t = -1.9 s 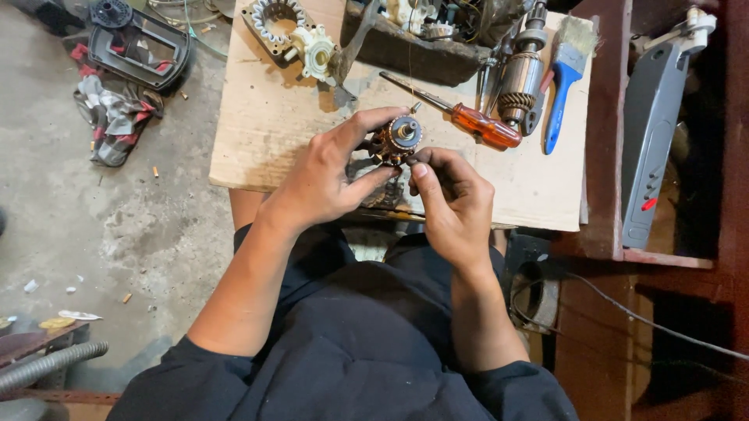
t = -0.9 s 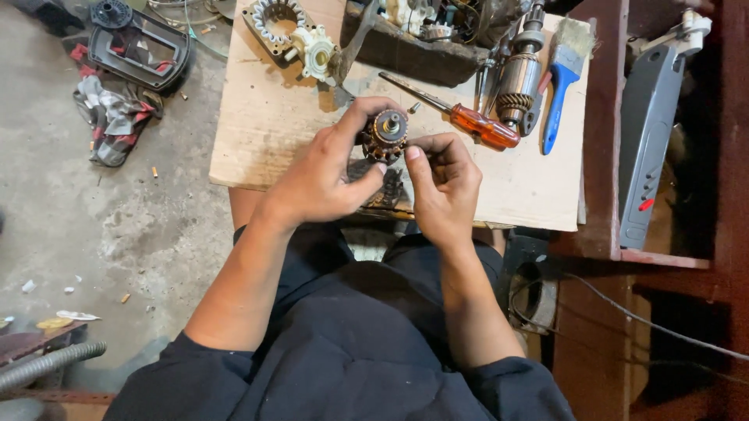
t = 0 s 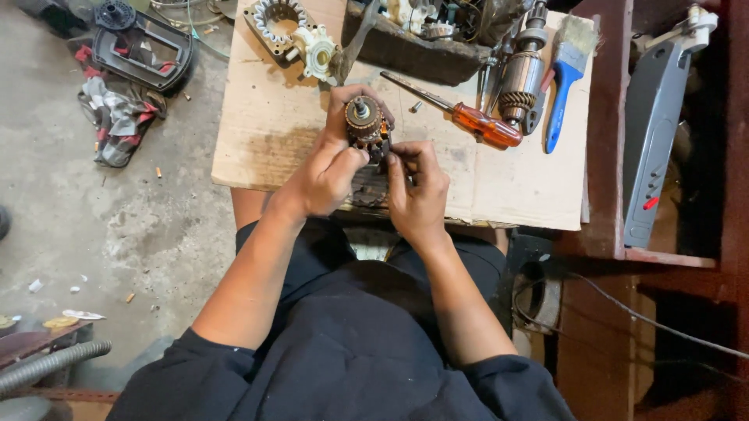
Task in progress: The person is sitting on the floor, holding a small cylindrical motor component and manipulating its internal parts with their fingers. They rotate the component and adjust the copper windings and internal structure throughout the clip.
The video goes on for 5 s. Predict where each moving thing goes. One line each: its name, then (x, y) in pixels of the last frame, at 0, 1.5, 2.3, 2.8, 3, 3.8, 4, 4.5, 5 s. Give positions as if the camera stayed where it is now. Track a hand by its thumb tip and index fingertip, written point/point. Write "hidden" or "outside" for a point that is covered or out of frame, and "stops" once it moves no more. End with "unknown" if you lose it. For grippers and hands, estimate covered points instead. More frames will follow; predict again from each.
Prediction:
small motor armature with copper windings: (367, 127) (382, 121) (373, 117) (383, 123) (372, 112) (392, 145) (392, 144) (395, 141) (386, 139)
left hand: (368, 155)/(381, 106) (385, 158)/(382, 89) (371, 147)/(367, 81) (381, 156)/(386, 91) (378, 147)/(367, 84) (397, 176)/(395, 113) (399, 175)/(396, 115) (399, 173)/(399, 115) (392, 170)/(393, 113)
right hand: (400, 154)/(396, 152) (401, 167)/(390, 171) (394, 167)/(385, 160) (440, 171)/(428, 163) (431, 181)/(424, 190) (423, 152)/(417, 143) (451, 155)/(443, 146) (458, 181)/(431, 133) (416, 158)/(408, 146)

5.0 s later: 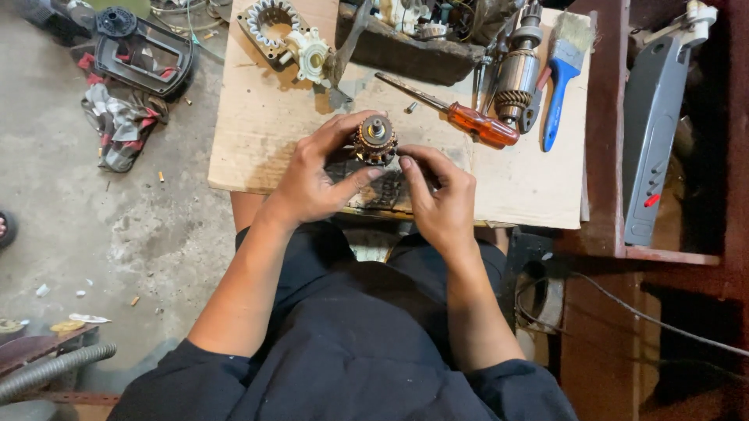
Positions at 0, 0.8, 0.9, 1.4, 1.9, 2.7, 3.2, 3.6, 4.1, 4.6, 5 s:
small motor armature with copper windings: (374, 140) (379, 138) (382, 139) (374, 137) (377, 140) (376, 133) (377, 136) (382, 140) (380, 128) (378, 123) (367, 114)
left hand: (381, 171)/(380, 114) (389, 170)/(383, 115) (389, 171)/(384, 113) (384, 170)/(378, 109) (385, 170)/(382, 112) (381, 166)/(377, 110) (386, 169)/(382, 103) (376, 169)/(385, 107) (365, 159)/(372, 101) (366, 154)/(368, 101) (362, 145)/(362, 94)
right hand: (406, 159)/(399, 147) (447, 181)/(424, 158) (456, 168)/(431, 132) (400, 165)/(397, 151) (434, 147)/(420, 148) (394, 177)/(398, 175) (396, 180)/(388, 181) (403, 170)/(393, 176) (387, 184)/(384, 184) (388, 185)/(387, 194) (385, 185)/(381, 179)

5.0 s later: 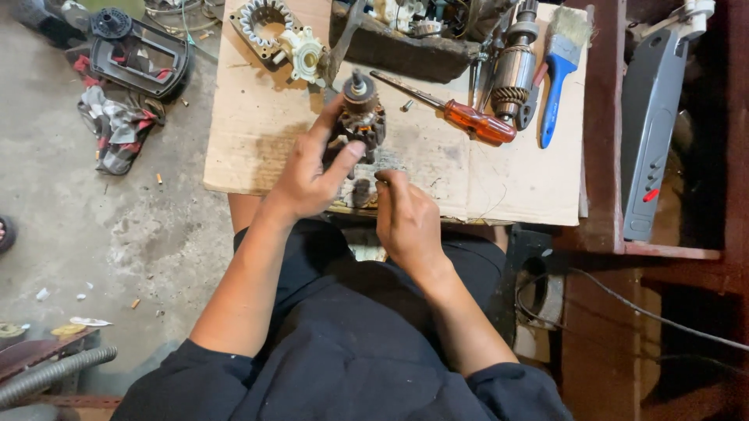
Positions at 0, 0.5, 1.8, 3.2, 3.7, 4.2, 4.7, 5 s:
small motor armature with copper windings: (363, 115) (356, 118) (376, 124) (379, 139) (377, 141) (367, 134) (365, 152) (372, 150)
left hand: (359, 146)/(358, 94) (344, 143)/(356, 94) (368, 159)/(372, 109) (395, 169)/(367, 111) (365, 164)/(377, 116) (355, 161)/(364, 117) (372, 170)/(379, 124) (377, 166)/(385, 120)
right hand: (383, 186)/(379, 180) (387, 187)/(373, 162) (391, 187)/(380, 173) (397, 193)/(385, 191) (392, 192)/(382, 176) (386, 189)/(377, 176) (399, 185)/(397, 144) (391, 181)/(402, 142)

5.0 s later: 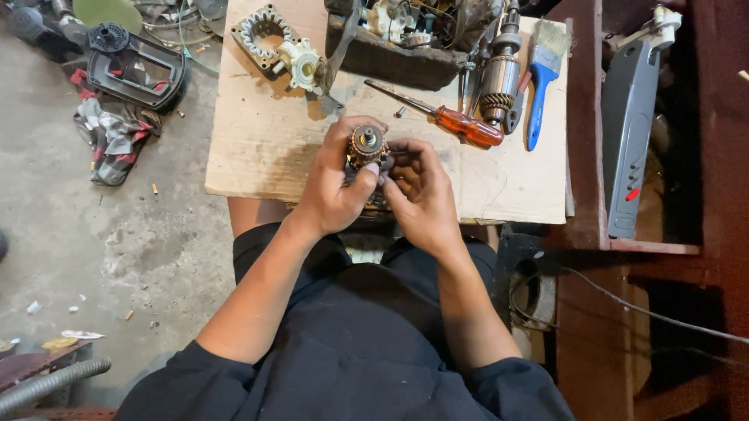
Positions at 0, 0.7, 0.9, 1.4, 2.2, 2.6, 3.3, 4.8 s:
small motor armature with copper windings: (367, 150) (378, 156) (367, 142) (370, 144) (364, 140) (367, 138) (351, 144) (366, 135)
left hand: (373, 164)/(379, 121) (384, 173)/(389, 132) (371, 160)/(377, 122) (374, 166)/(381, 130) (365, 160)/(374, 122) (368, 159)/(370, 115) (353, 166)/(363, 114) (362, 164)/(365, 99)
right hand: (386, 180)/(395, 143) (404, 169)/(399, 150) (395, 167)/(391, 162) (405, 149)/(405, 152) (391, 162)/(391, 167) (383, 168)/(380, 165) (370, 170)/(364, 151) (383, 161)/(382, 160)

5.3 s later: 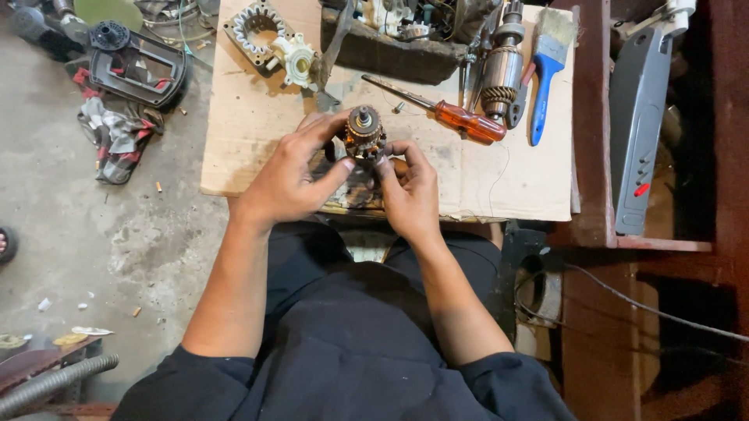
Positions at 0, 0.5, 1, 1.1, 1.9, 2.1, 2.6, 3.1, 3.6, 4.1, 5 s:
small motor armature with copper windings: (365, 133) (361, 131) (356, 126) (359, 128) (381, 141) (379, 141) (382, 142) (378, 133) (384, 132) (375, 125) (349, 151)
left hand: (341, 160)/(365, 114) (341, 159)/(357, 114) (347, 156)/(346, 113) (350, 160)/(346, 113) (378, 173)/(364, 141) (379, 174)/(363, 143) (381, 171)/(366, 137) (386, 162)/(359, 132) (373, 161)/(360, 135) (365, 158)/(347, 145) (356, 180)/(353, 130)
right hand: (384, 160)/(381, 155) (380, 163)/(376, 159) (370, 172)/(364, 172) (370, 174)/(364, 171) (411, 157)/(401, 158) (411, 152)/(403, 153) (419, 143)/(406, 149) (396, 155)/(395, 154) (402, 160)/(401, 150) (390, 167)/(388, 160) (361, 178)/(374, 178)

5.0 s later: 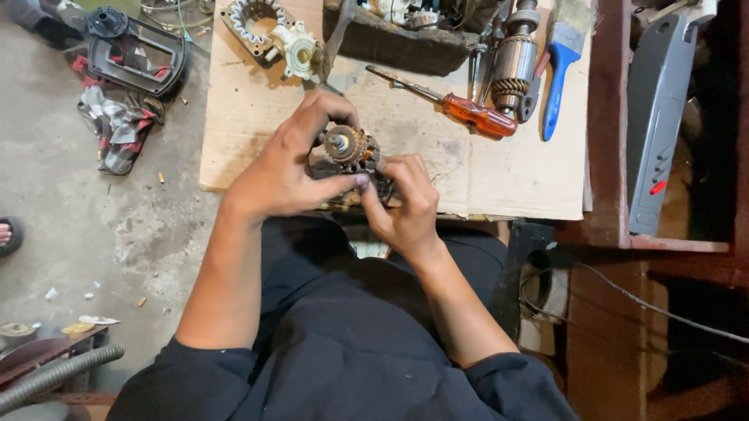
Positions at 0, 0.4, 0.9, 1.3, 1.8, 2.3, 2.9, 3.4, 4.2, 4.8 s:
small motor armature with copper windings: (352, 150) (337, 149) (347, 142) (342, 142) (351, 131) (360, 125) (356, 131) (382, 156) (376, 150) (364, 143)
left hand: (359, 181)/(357, 128) (353, 175)/(352, 127) (367, 165)/(363, 121) (371, 163)/(368, 127) (376, 162)/(373, 100) (358, 156)/(377, 101) (351, 162)/(371, 108) (381, 183)/(390, 120) (381, 177)/(381, 118) (375, 166)/(371, 115)
right hand: (365, 177)/(378, 177) (359, 172)/(370, 169) (368, 164)/(374, 162) (367, 163)/(374, 161) (375, 157)/(379, 162) (379, 156)/(381, 162) (388, 164)/(381, 164) (416, 165)/(410, 171) (397, 169)/(392, 169) (385, 164)/(384, 162)

